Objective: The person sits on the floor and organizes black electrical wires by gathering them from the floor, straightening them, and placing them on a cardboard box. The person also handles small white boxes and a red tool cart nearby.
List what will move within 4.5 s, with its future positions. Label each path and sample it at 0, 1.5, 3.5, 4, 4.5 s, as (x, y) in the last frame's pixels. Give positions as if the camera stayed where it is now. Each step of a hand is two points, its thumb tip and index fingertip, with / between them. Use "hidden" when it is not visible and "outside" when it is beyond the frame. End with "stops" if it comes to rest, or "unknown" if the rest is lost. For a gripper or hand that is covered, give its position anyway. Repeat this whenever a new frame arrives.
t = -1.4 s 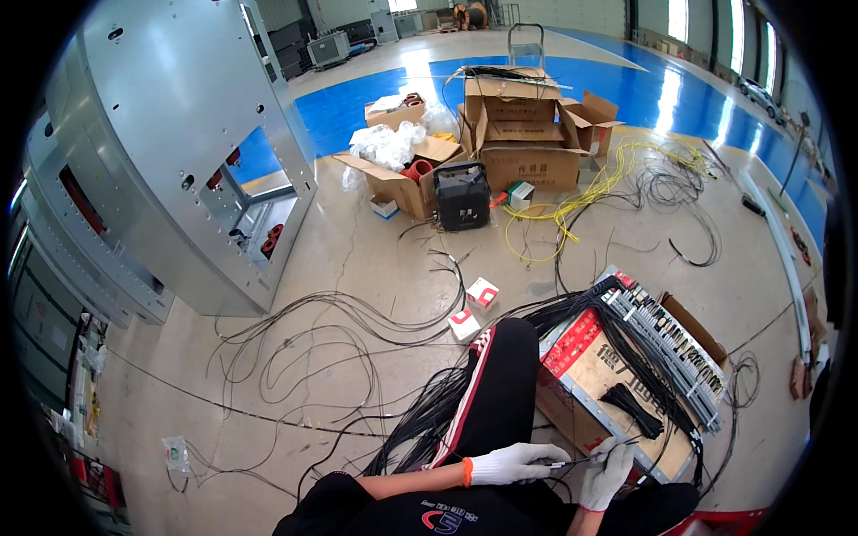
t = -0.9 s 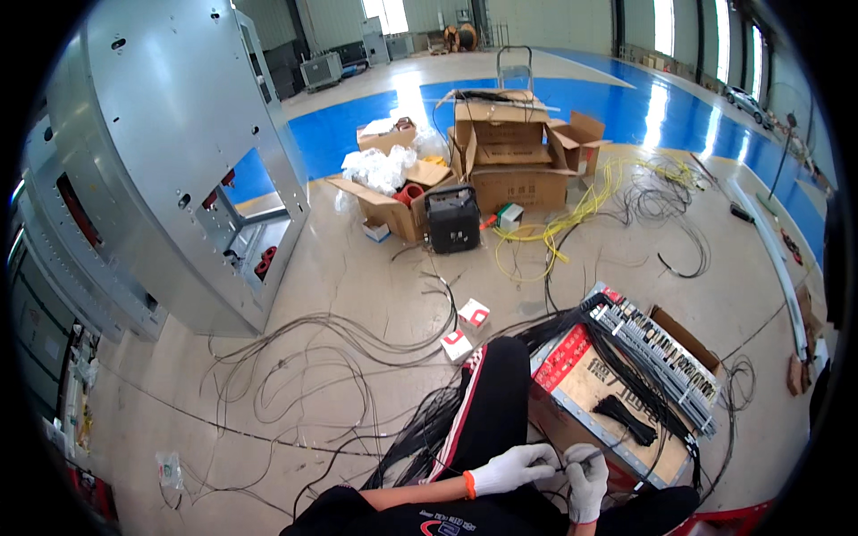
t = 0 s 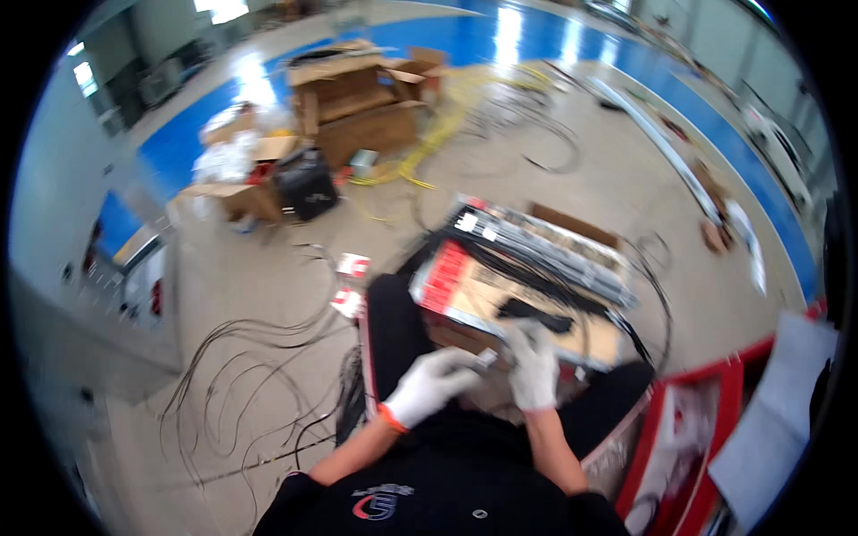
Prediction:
long thin black wire bunch: (493, 358) (552, 187) (573, 226) (551, 330) hidden
left hand: (475, 376)/(479, 364) (77, 419)/(78, 414) (430, 83)/(449, 88) unknown
right hand: (514, 332)/(513, 334) (548, 132)/(545, 113) (634, 427)/(690, 322) (570, 361)/(568, 337) unknown

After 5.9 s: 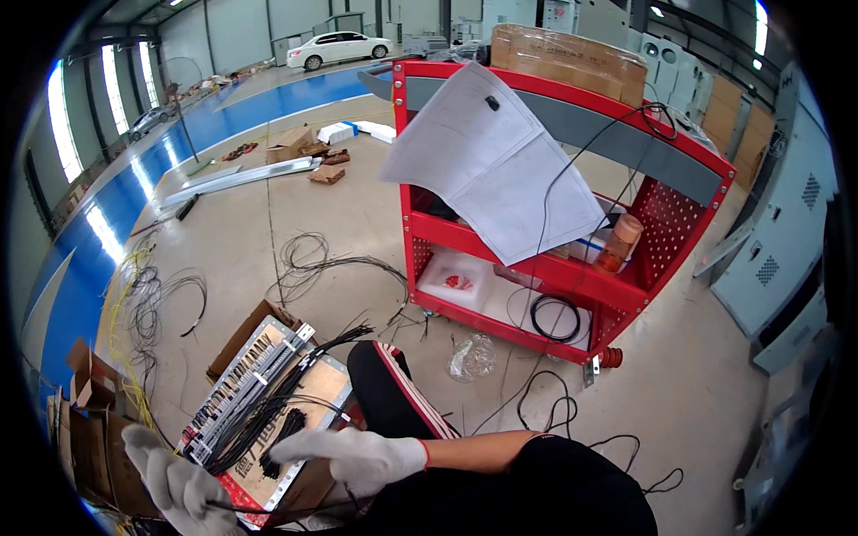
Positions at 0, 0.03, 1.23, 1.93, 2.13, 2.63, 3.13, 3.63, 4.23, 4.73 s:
long thin black wire bunch: (255, 509) (247, 509) (312, 403) (430, 334) (421, 322) (602, 377) hidden hidden hidden hidden
left hand: (123, 457)/(122, 437) (125, 449)/(127, 421) (175, 364)/(184, 349) (343, 307)/(357, 309) (380, 318)/(377, 314) (270, 347)/(268, 342) (201, 513)/(196, 508) (191, 514)/(192, 510) (233, 481)/(235, 483) (232, 468)/(224, 462)
right hand: (333, 494)/(279, 451) (327, 493)/(270, 448) (649, 68)/(652, 66) (608, 223)/(601, 206) (487, 355)/(479, 314) (506, 389)/(508, 385) (352, 299)/(350, 290) (283, 430)/(270, 426) (294, 438)/(294, 429) unknown

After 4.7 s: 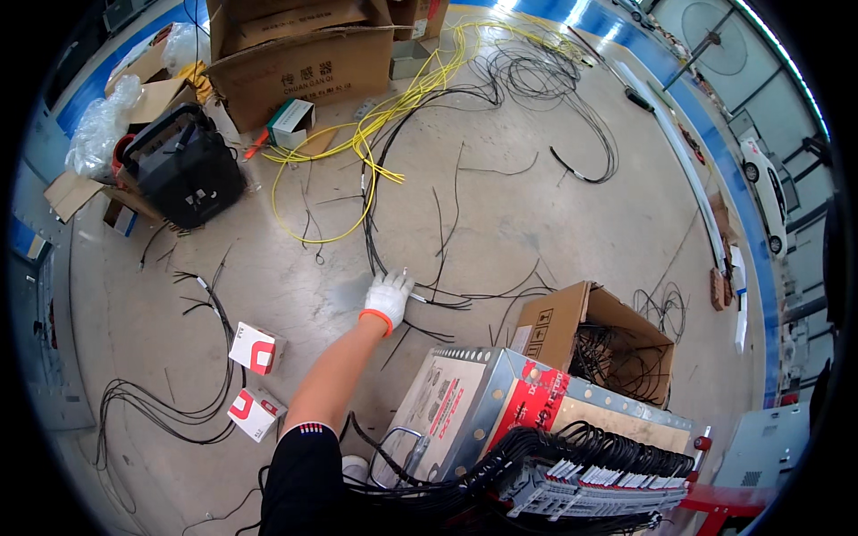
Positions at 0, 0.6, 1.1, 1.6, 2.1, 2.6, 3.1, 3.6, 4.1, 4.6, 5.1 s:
thick black wire bundle with white labels: (370, 221) (367, 234) (335, 273) (363, 248) (381, 252) stops
single black wire with white label: (363, 181) (363, 181) (363, 181) (363, 181) (363, 181) (356, 204) (355, 209) (352, 218) (313, 326) hidden hidden
left hand: (400, 294)/(407, 277) (396, 304)/(395, 305) (361, 379)/(359, 376) (335, 265)/(331, 263) (354, 251)/(352, 239) (341, 255)/(322, 252) (330, 249)/(328, 248) (323, 254)/(320, 253) (284, 338)/(286, 330) unknown

